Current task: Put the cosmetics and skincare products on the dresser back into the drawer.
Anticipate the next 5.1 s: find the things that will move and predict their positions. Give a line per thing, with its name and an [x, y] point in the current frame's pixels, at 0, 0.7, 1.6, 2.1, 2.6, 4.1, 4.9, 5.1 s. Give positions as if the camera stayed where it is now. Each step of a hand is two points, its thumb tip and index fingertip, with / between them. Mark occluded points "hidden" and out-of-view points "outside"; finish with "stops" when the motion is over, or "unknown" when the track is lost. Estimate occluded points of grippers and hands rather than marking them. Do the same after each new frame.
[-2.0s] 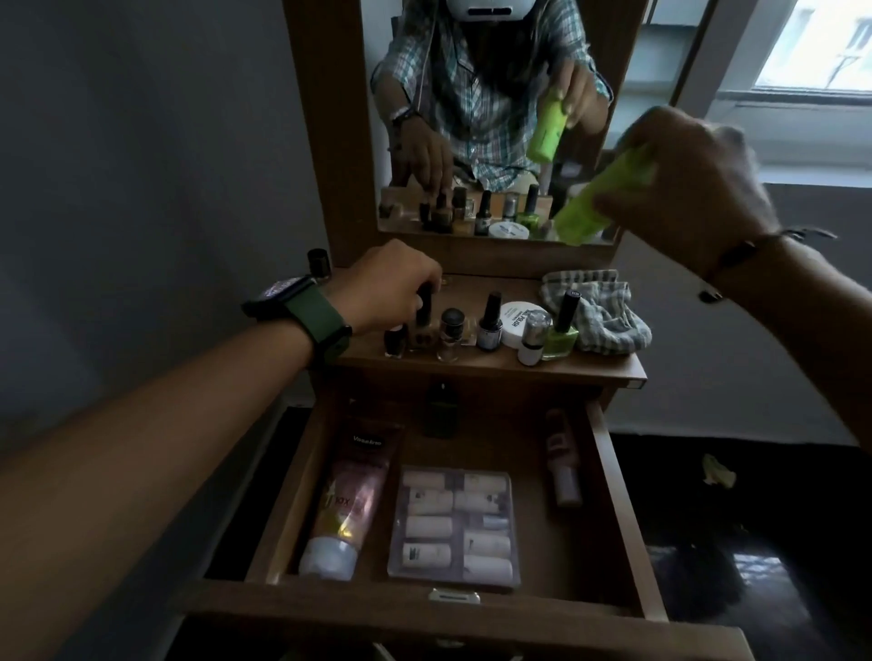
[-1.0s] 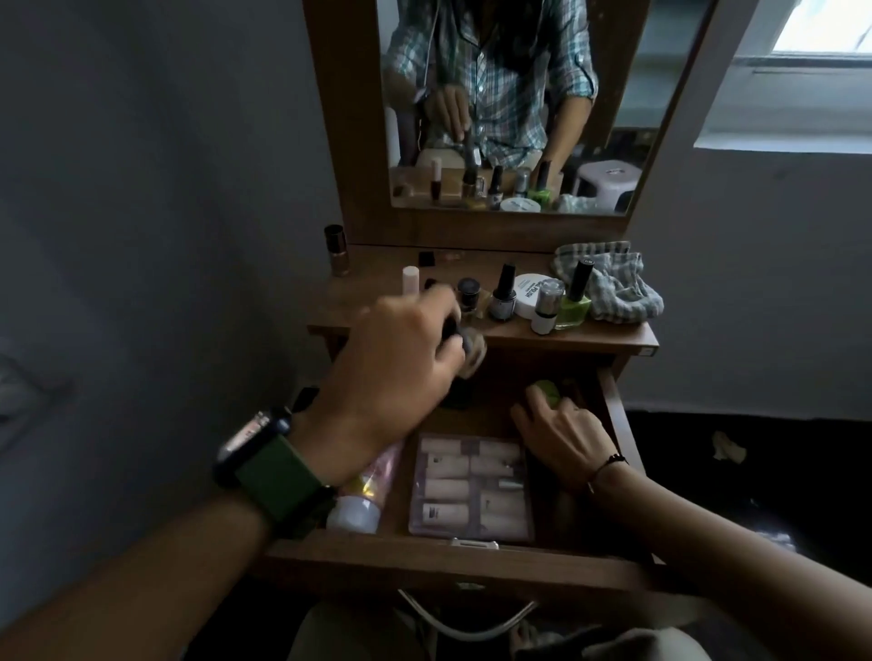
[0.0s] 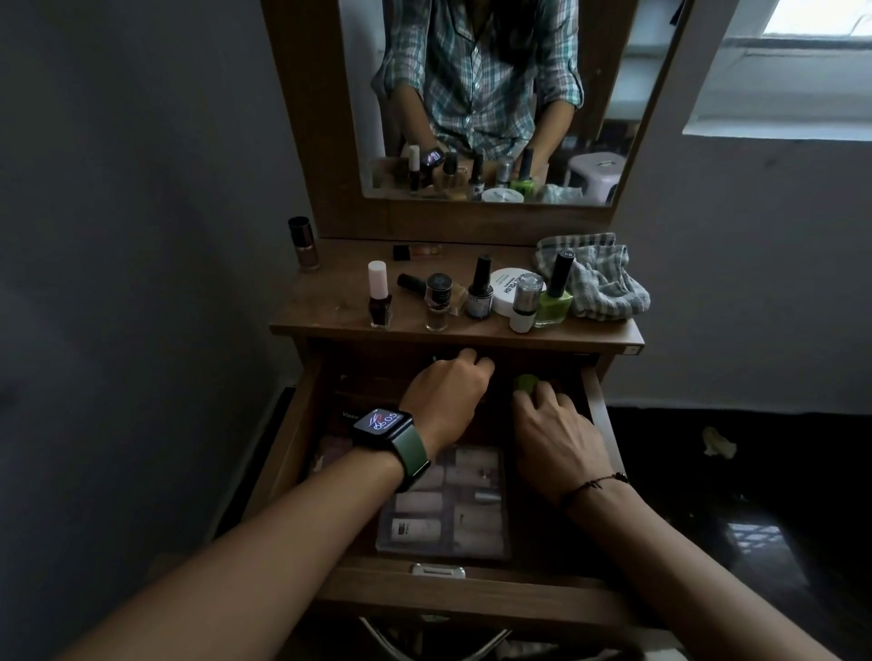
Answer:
lime green bottle: [526, 387] [512, 414] stops
white nail polish with silver cap: [525, 303] hidden [420, 388] [429, 403] [428, 413] stops
green nail polish with black cap: [555, 293] [561, 292] [479, 399] [470, 400] stops
dark nail polish with white cap: [379, 293] [379, 293] [379, 293] [379, 293] [379, 293] [403, 390] stops
clear bottle with round black cap: [437, 301] [437, 301] [437, 301] [437, 301] [437, 301] [500, 385] hidden hidden
left hand: [463, 379]/[484, 364] [529, 274]/[542, 254] [425, 404]/[428, 369] [436, 416]/[424, 350] [401, 357]/[392, 330] [400, 393]/[402, 387] [383, 356]/[385, 343] [393, 299]/[401, 285]
right hand: [522, 427]/[514, 394] [568, 274]/[543, 248] [491, 396]/[482, 369] [477, 396]/[473, 366] [451, 310]/[458, 281] [506, 387]/[501, 363] [548, 373]/[547, 377] [519, 275]/[517, 260]

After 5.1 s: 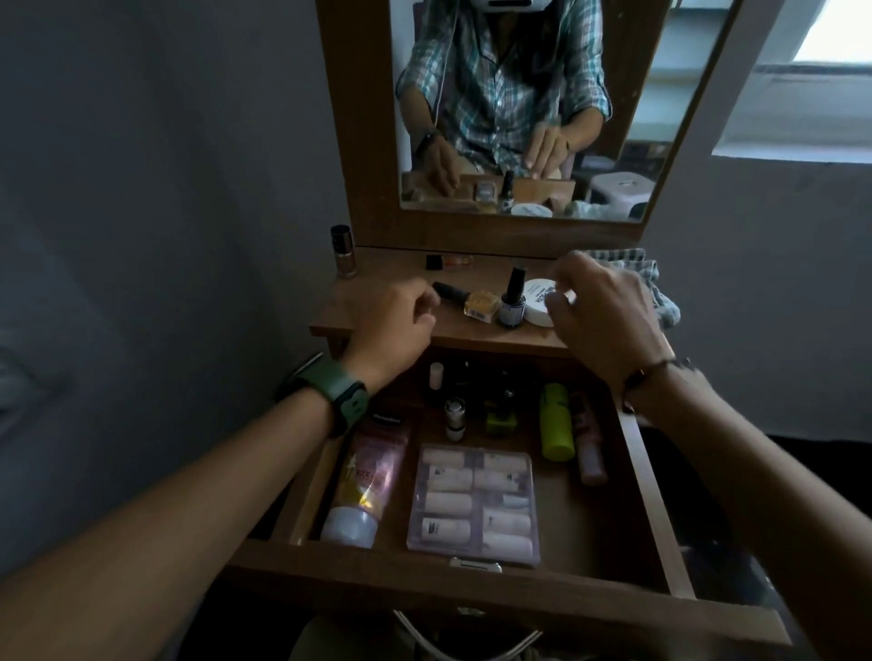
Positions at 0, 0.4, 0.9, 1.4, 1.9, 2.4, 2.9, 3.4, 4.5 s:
yellow nail polish with black cap: [470, 301] [471, 309] [373, 384] [396, 426] [398, 449] [404, 486] stops
grey nail polish with black cap: [512, 300] [513, 303] [416, 398] [426, 412] [426, 410] [466, 407] hidden hidden hidden
brown bottle with black cap: [343, 251] [343, 251] [343, 251] [343, 251] [343, 251] [343, 251] [343, 251] [377, 255] [496, 402]
small lip gloss tube with black cap: [448, 262] [448, 262] [448, 262] [448, 262] [448, 262] [448, 262] [448, 262] [441, 268] [552, 398]
left hand: [430, 306]/[437, 293] [447, 298]/[457, 289] [384, 361]/[380, 351] [406, 397]/[392, 396] [399, 422]/[414, 411] [407, 456]/[413, 448] [345, 256]/[323, 232] [364, 244]/[362, 231] [505, 414]/[493, 395]
right hand: [555, 286]/[552, 272] [515, 295]/[510, 280] [411, 392]/[407, 370] [412, 395]/[423, 385] [418, 387]/[424, 364] [454, 398]/[458, 385] [461, 271]/[453, 267] [447, 252]/[447, 254] [547, 403]/[542, 386]

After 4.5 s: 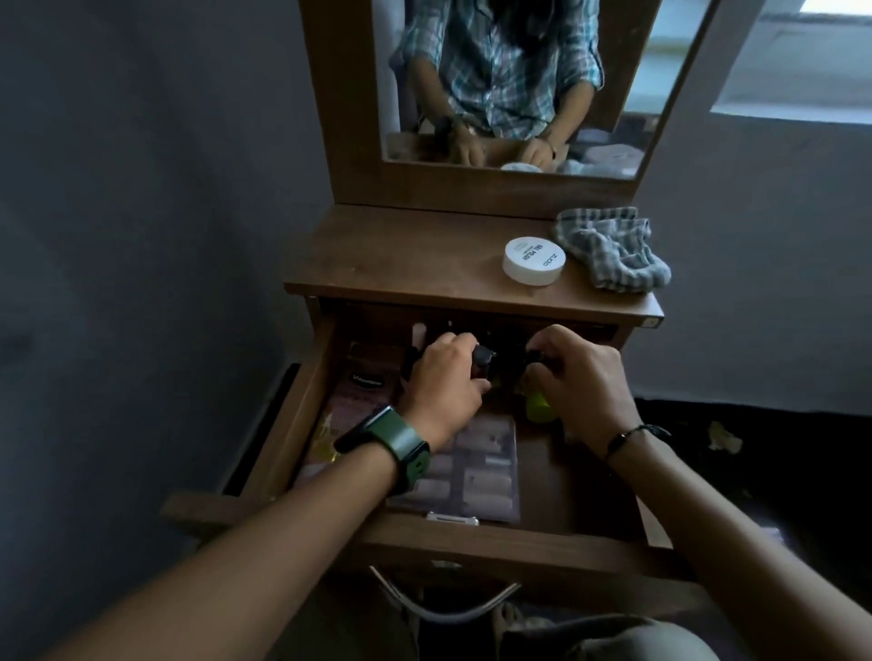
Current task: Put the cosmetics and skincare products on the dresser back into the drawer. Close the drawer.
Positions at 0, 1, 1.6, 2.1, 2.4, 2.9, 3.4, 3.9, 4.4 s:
brown bottle with black cap: [480, 363] hidden hidden [474, 387] stops
round white jar: [533, 260] [533, 260] [533, 260] [528, 256] [541, 276] [560, 492] [557, 497] [568, 528] [568, 528]
wooden drawer with metal handle: [447, 556] [447, 556] [447, 556] [447, 556] [447, 556] [447, 556] [447, 556] [447, 573] [450, 524]
left hand: [489, 376]/[476, 357] [492, 390]/[469, 360] [482, 337]/[477, 310] [513, 259]/[507, 246] [521, 276]/[527, 252] [519, 458]/[532, 469] [485, 443]/[509, 425] [215, 493]/[233, 459] [237, 455]/[248, 414]
right hand: [532, 364]/[527, 347] [516, 368]/[516, 351] [552, 321]/[555, 329] [507, 276]/[525, 231] [508, 287]/[535, 250] [549, 479]/[550, 437] [542, 471]/[552, 437] [677, 556]/[658, 542] [652, 550]/[661, 452]

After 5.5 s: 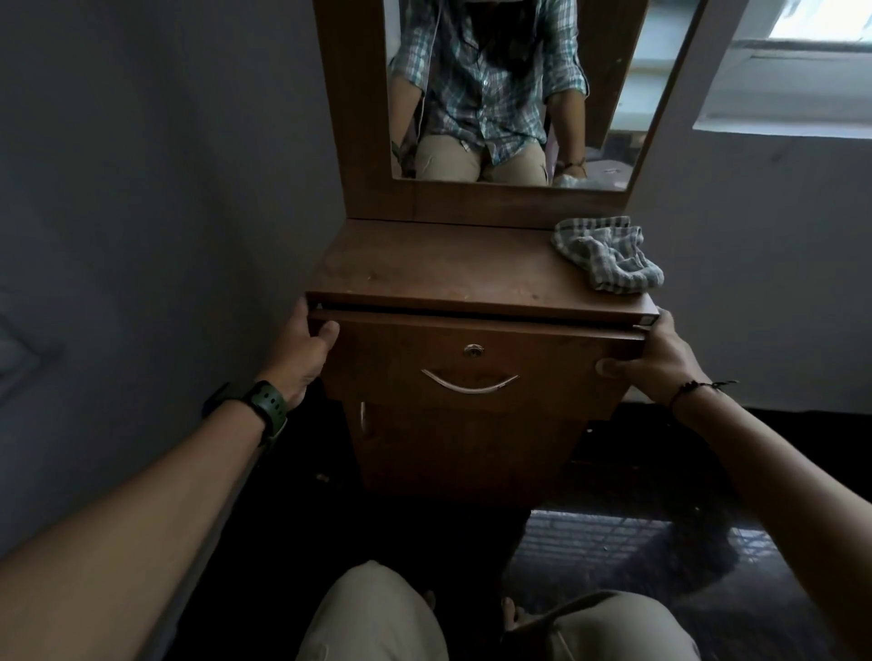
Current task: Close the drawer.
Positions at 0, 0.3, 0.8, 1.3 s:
wooden drawer with metal handle: [471, 365] [473, 356] [472, 345] [472, 345]
left hand: [333, 316]/[315, 291] [333, 311]/[315, 292] [322, 316]/[323, 320] [306, 309]/[303, 288]
right hand: [602, 361]/[640, 318] [597, 349]/[644, 302] [590, 339]/[611, 329] [611, 318]/[624, 351]

